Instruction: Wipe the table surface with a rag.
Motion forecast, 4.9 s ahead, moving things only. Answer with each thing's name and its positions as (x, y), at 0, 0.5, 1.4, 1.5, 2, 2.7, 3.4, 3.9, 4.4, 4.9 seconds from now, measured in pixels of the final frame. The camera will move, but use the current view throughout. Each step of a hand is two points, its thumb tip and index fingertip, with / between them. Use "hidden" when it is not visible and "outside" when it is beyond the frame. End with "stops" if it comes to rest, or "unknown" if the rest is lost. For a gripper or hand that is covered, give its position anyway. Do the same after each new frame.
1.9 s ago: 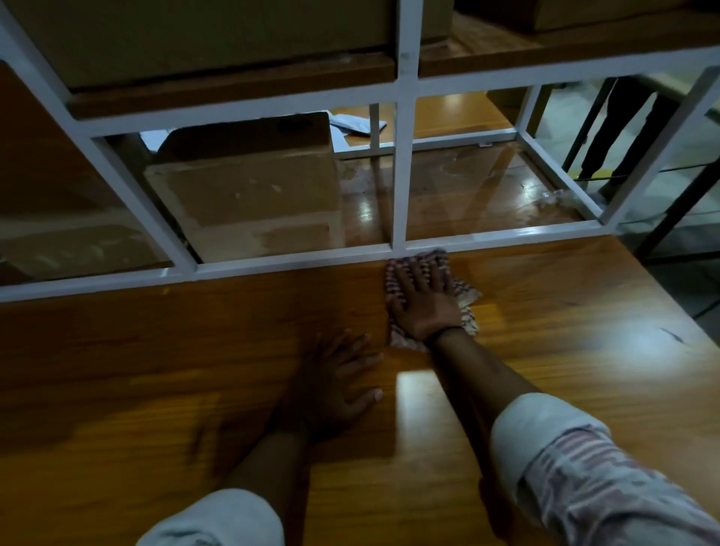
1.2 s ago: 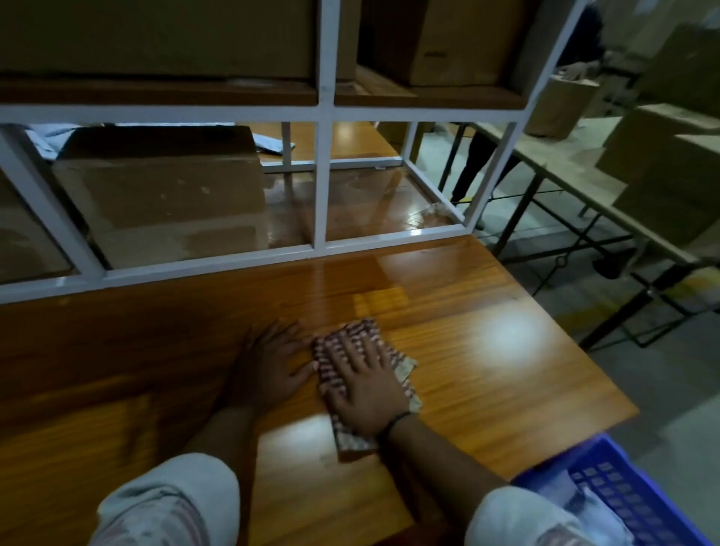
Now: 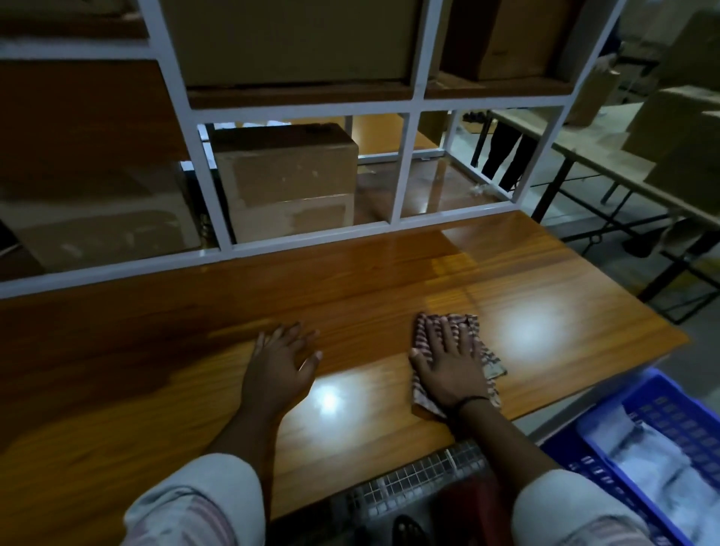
red and white checked rag: (453, 364) (430, 364) (404, 290) (371, 307) (390, 263) (363, 261) (387, 328) (257, 461) (203, 475) (268, 343)
left hand: (319, 350)/(315, 329) (320, 348)/(315, 327) (321, 344)/(317, 323) (322, 343)/(317, 323) (321, 341)/(317, 322) (321, 342)/(317, 323) (277, 377)/(271, 350) (150, 419)/(147, 385) (150, 419)/(147, 385) (152, 413)/(148, 380)
right hand: (409, 352)/(426, 321) (397, 364)/(399, 329) (368, 287)/(374, 265) (343, 309)/(340, 283) (357, 260)/(366, 241) (336, 261)/(341, 241) (348, 332)/(352, 299) (213, 480)/(218, 423) (164, 487)/(171, 429) (226, 342)/(244, 308)

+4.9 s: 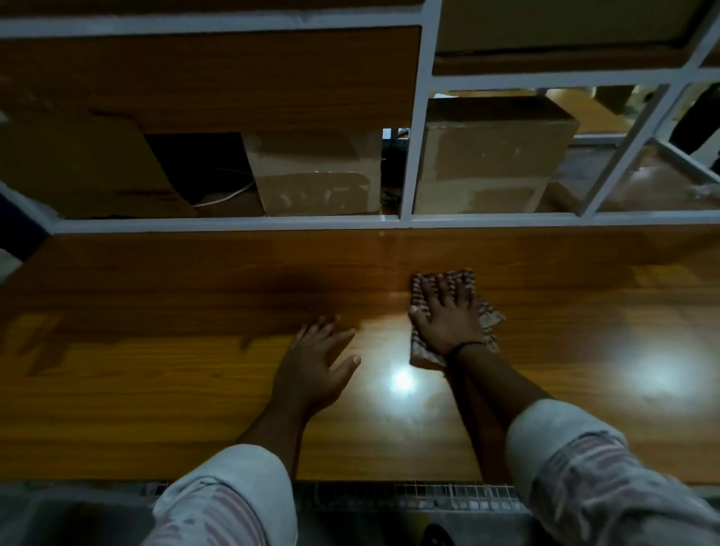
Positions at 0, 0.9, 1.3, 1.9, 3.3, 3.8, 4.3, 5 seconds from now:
red and white checked rag: (450, 317) (409, 287) (437, 255) (399, 296) (279, 407) (257, 368) (325, 298) (281, 257)
left hand: (358, 353)/(353, 324) (361, 350)/(355, 322) (361, 348)/(356, 319) (359, 348)/(355, 321) (189, 374)/(199, 344) (190, 371)/(200, 341) (186, 353)/(186, 321) (187, 348)/(185, 317)
right hand: (414, 307)/(428, 279) (379, 293)/(378, 263) (402, 248)/(415, 226) (380, 298)/(368, 268) (242, 395)/(270, 352) (218, 366)/(232, 327) (284, 288)/(306, 262) (245, 254)/(263, 233)

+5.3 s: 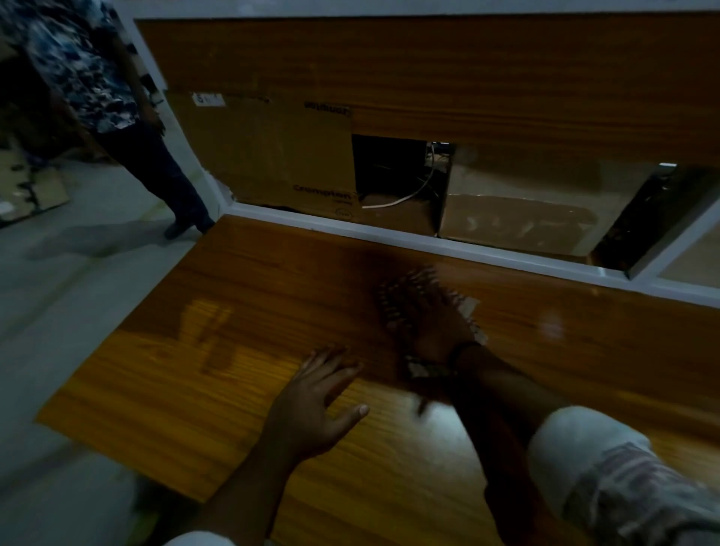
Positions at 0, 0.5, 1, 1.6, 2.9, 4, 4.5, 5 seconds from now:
red and white checked rag: (430, 322) (395, 316) (431, 419) (342, 430) (308, 300) (243, 245) (206, 272) (252, 322)
left hand: (367, 403)/(360, 359) (366, 404)/(361, 362) (321, 418)/(324, 377) (203, 397)/(214, 358) (204, 387)/(210, 346) (208, 382)/(210, 341) (209, 385)/(210, 342) (169, 383)/(167, 344)
right hand: (399, 315)/(402, 283) (362, 323)/(356, 286) (374, 406)/(399, 358) (288, 406)/(321, 365) (270, 296)/(288, 266) (202, 254)/(215, 236) (182, 278)/(179, 254) (208, 331)/(223, 296)

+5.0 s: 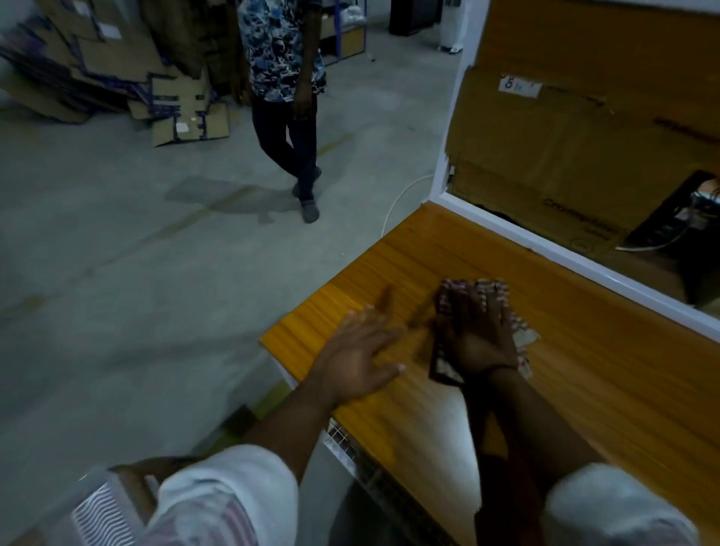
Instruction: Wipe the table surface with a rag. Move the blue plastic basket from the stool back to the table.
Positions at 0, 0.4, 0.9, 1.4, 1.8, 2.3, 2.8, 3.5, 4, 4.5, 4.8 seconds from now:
red and white checked rag: (480, 331) (399, 322) (373, 320) (272, 359) (78, 504) outside outside outside outside hidden hidden
left hand: (396, 362)/(392, 320) (352, 348)/(349, 308) (352, 348)/(347, 308) (258, 391)/(261, 345) (76, 510)/(98, 473) outside outside outside (263, 538)/(273, 484) unknown
right hand: (435, 323)/(448, 291) (365, 312)/(382, 280) (361, 336)/(393, 298) (300, 382)/(305, 351) (135, 505)/(139, 473) outside outside outside outside/(319, 505) unknown

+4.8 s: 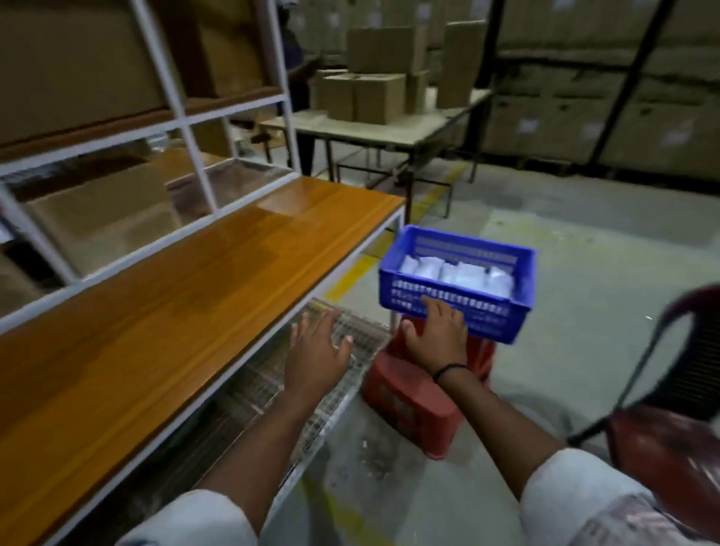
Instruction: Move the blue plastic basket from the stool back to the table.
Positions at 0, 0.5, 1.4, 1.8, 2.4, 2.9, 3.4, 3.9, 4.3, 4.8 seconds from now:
blue plastic basket of white packets: (457, 281) (457, 281) (449, 264) (450, 272) (460, 256) (462, 189) (365, 180) (218, 241) (2, 400) outside
left hand: (353, 335)/(344, 309) (420, 290)/(412, 272) (414, 245)/(401, 237) (412, 245)/(398, 239) (426, 223)/(415, 220) (419, 148)/(408, 145) (308, 139)/(290, 137) (107, 214)/(62, 218) outside unknown
right hand: (412, 323)/(431, 303) (498, 296)/(520, 287) (498, 263)/(524, 259) (505, 267)/(529, 264) (517, 245)/(544, 237) (528, 175)/(556, 169) (423, 158)/(444, 144) (285, 192)/(298, 155) (102, 286)/(119, 225) outside

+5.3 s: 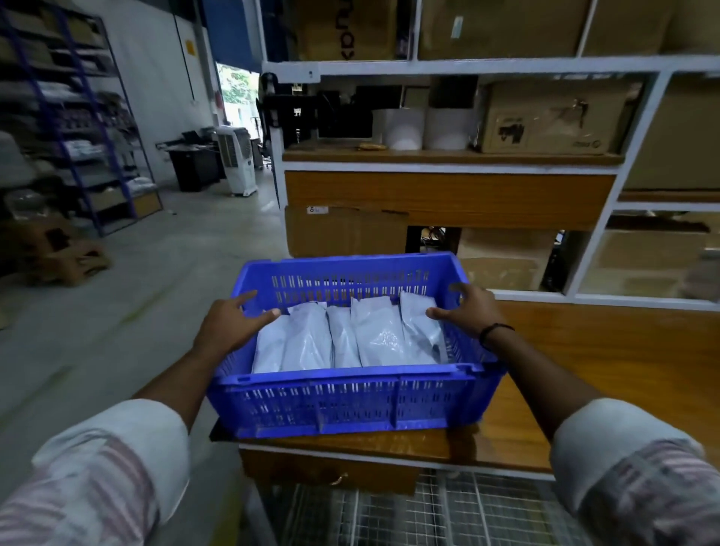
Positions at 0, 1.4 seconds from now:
blue plastic basket of white packets: (353, 346) (365, 301)
left hand: (284, 311)/(257, 295) (308, 274)/(292, 255)
right hand: (427, 312)/(451, 290) (418, 283)/(428, 275)

